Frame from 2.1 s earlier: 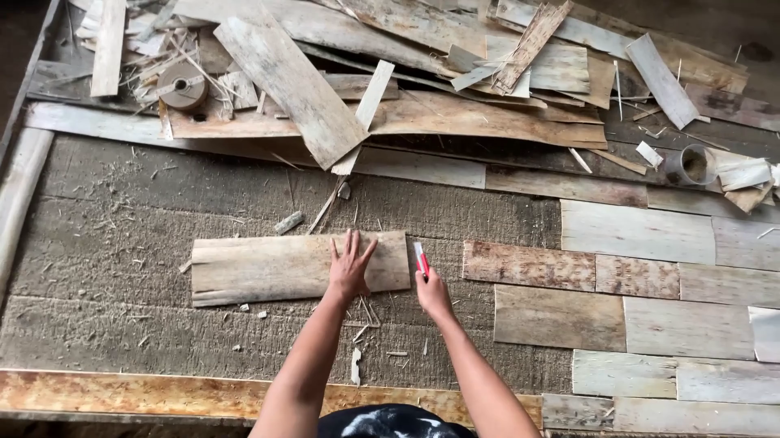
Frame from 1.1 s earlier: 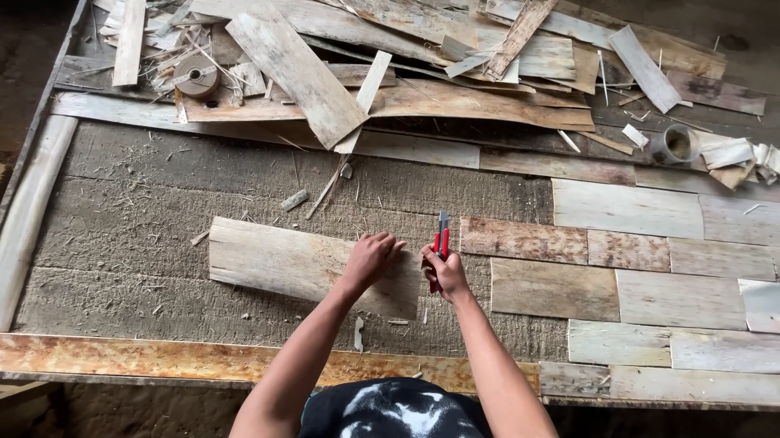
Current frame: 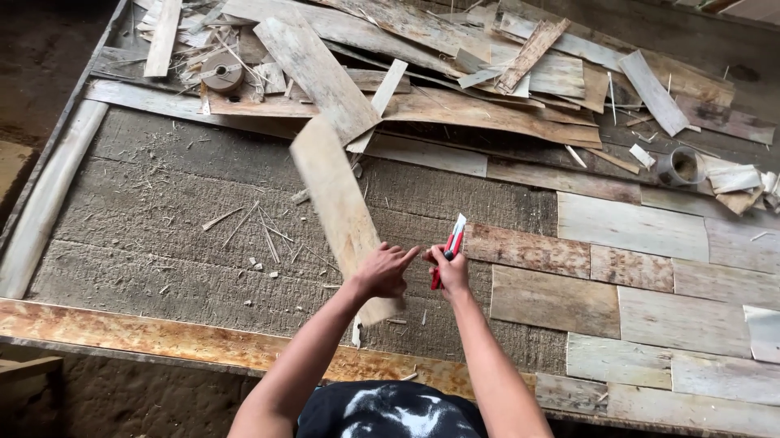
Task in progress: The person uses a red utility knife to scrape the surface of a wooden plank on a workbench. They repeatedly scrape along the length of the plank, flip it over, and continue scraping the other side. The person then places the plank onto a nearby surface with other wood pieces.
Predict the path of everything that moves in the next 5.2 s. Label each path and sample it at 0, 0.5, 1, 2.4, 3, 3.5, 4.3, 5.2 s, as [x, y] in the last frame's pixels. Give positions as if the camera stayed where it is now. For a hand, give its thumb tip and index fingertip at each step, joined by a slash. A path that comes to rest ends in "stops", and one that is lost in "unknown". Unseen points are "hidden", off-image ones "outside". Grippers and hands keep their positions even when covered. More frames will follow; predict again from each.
wide pale wooden plank: [345, 219] [334, 219] [327, 235] [365, 272] [440, 242] [482, 224] [471, 211] [475, 197]
red utility knife: [450, 249] [440, 271] [396, 269] [476, 282] [512, 314] [579, 282] [580, 224] [573, 216]
left hand: [401, 282]/[417, 252] [344, 263]/[337, 236] [306, 271]/[301, 252] [416, 238]/[411, 232] [422, 191]/[427, 200] [387, 182]/[422, 168] [402, 209]/[379, 191] [415, 206]/[388, 184]
right hand: [431, 248]/[432, 249] [423, 276]/[425, 272] [369, 270]/[377, 268] [450, 266]/[458, 281] [497, 297]/[491, 309] [561, 274]/[563, 278] [562, 231]/[566, 228] [557, 223]/[560, 220]

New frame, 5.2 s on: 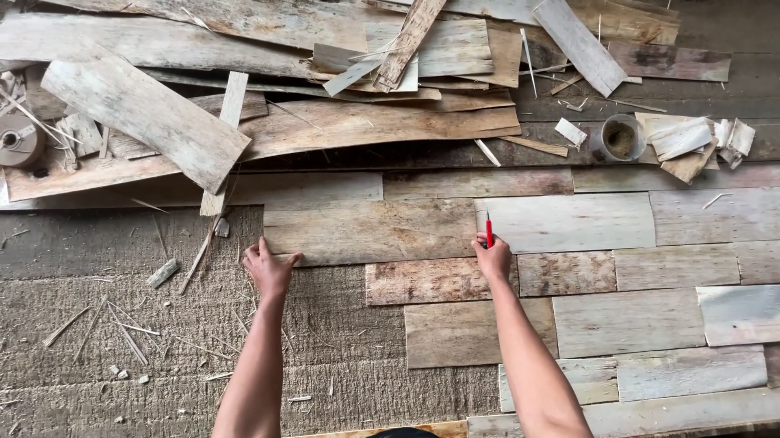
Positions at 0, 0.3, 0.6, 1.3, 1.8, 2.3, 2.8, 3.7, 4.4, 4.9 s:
wide pale wooden plank: [370, 232] [371, 232] [364, 231] [335, 303] [294, 367] [329, 418] [341, 351] [332, 340] [342, 384] [297, 319]
red utility knife: [489, 232] [489, 234] [496, 235] [495, 305] [487, 354] [415, 393] [409, 353] [400, 353] [391, 357] [373, 371]
left hand: [301, 257]/[263, 238] [300, 259]/[261, 236] [287, 262]/[244, 242] [196, 351]/[188, 329] [108, 405]/[116, 408] [195, 337]/[190, 335] [292, 356]/[288, 329] [279, 337]/[271, 312] [289, 370]/[285, 360] [259, 334]/[254, 335]
right hand: [471, 244]/[476, 238] [471, 246]/[476, 239] [474, 237]/[482, 234] [468, 298]/[473, 294] [464, 353]/[466, 346] [395, 419]/[395, 399] [379, 364]/[385, 359] [371, 361]/[377, 350] [365, 372]/[365, 349] [343, 380]/[345, 366]

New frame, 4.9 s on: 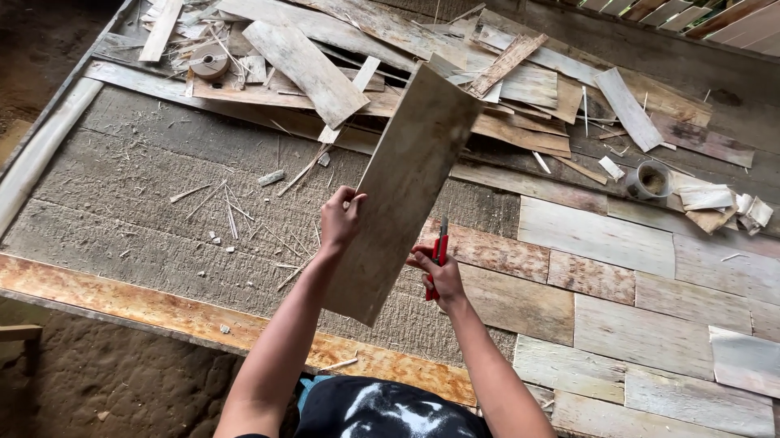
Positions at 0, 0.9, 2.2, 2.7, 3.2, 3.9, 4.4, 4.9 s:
wide pale wooden plank: [397, 195] [333, 252] [363, 237] [359, 241] [354, 231] stops
red utility knife: [438, 255] [382, 251] [400, 250] [400, 246] [395, 230] [376, 161] [368, 149] [366, 150]
left hand: [368, 197]/[363, 198] [310, 262]/[304, 252] [338, 243]/[336, 236] [335, 246]/[330, 239] [348, 203]/[345, 190] [359, 189]/[366, 163] stops
right hand: [414, 254]/[415, 250] [365, 264]/[370, 257] [388, 261]/[390, 256] [387, 257]/[390, 253] [386, 243]/[390, 242] [369, 173]/[378, 173] [363, 159]/[376, 157] [359, 160]/[372, 158]

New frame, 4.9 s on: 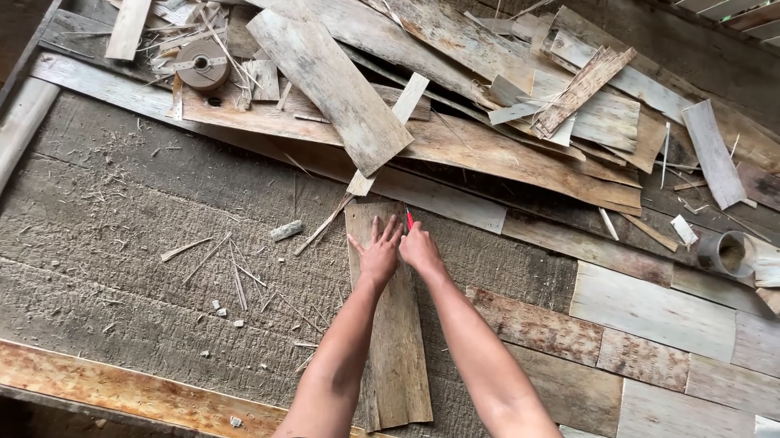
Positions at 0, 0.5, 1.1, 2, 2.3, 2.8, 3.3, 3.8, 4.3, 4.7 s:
red utility knife: [409, 221] [409, 224] [412, 246] [413, 259] [414, 265] [415, 271] [415, 278] [418, 289] [422, 307] [421, 307]
left hand: [390, 261]/[401, 230] [394, 250]/[402, 228] [392, 264]/[402, 230] [399, 274]/[402, 240] [397, 276]/[402, 252] [401, 290]/[404, 258] [404, 304]/[406, 277] [403, 314]/[406, 278] [404, 316]/[407, 282] [404, 332]/[407, 297]
right hand: [402, 238]/[416, 229] [403, 242]/[415, 232] [404, 270]/[417, 254] [407, 282]/[419, 269] [406, 288]/[417, 276] [409, 292]/[422, 278] [410, 299]/[420, 287] [412, 311]/[423, 297] [413, 332]/[424, 319] [415, 327]/[426, 313]

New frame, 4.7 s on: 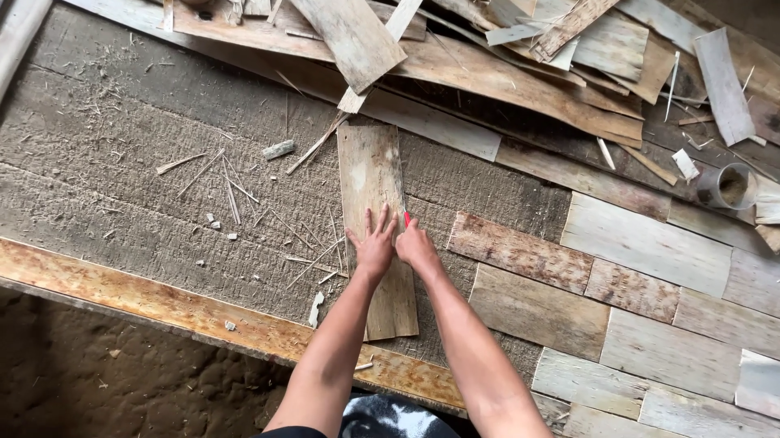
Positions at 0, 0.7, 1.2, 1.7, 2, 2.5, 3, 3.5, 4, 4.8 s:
red utility knife: [407, 220] [411, 246] [410, 247] [413, 272] [413, 272] [412, 273] [414, 286] [415, 308] [416, 310] [419, 330]
left hand: [392, 251]/[396, 216] [398, 254]/[397, 217] [390, 266]/[400, 239] [397, 275]/[399, 238] [400, 285]/[402, 256] [395, 285]/[401, 257] [395, 288]/[402, 254] [397, 290]/[401, 255] [399, 307]/[406, 276] [399, 321]/[408, 293]
right hand: [401, 237]/[413, 228] [401, 267]/[415, 254] [404, 268]/[418, 253] [405, 292]/[420, 276] [403, 294]/[417, 279] [403, 295]/[416, 280] [406, 307]/[420, 291] [406, 332]/[417, 317] [409, 331]/[424, 310] [407, 355]/[421, 338]

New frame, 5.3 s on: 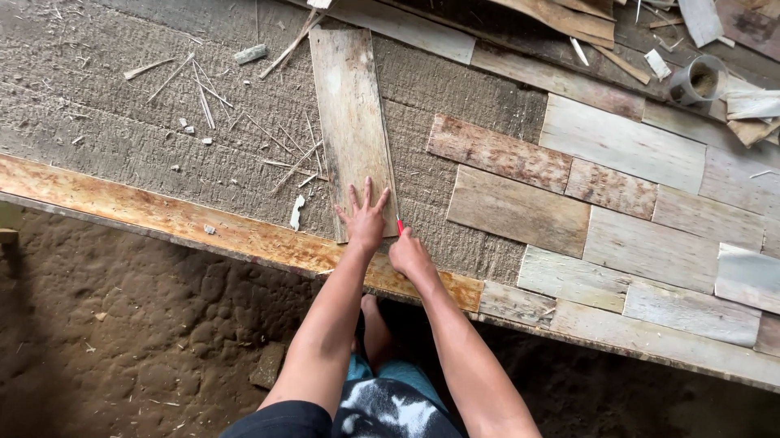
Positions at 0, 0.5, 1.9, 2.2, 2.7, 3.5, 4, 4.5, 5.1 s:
red utility knife: [401, 226] [404, 249] [434, 191] [443, 184] [466, 16] [403, 144] [398, 140] [398, 136] [387, 58]
long thin wood sliver: hidden [387, 156] [425, 148] [455, 110] outside outside stops
left hand: [378, 223]/[388, 192] [384, 225]/[386, 191] [373, 212]/[368, 158] [344, 174]/[334, 154] [324, 164]/[323, 154] [331, 157]/[322, 137] [342, 153]/[359, 130] [364, 132]/[361, 103] [362, 68]/[361, 44]
right hand: [393, 248]/[405, 238] [398, 268]/[413, 256] [421, 203]/[425, 200] [427, 188]/[431, 186] [444, 4]/[452, 17] [390, 162]/[398, 160] [390, 162]/[398, 161] [386, 153]/[395, 157] [381, 76]/[386, 85]

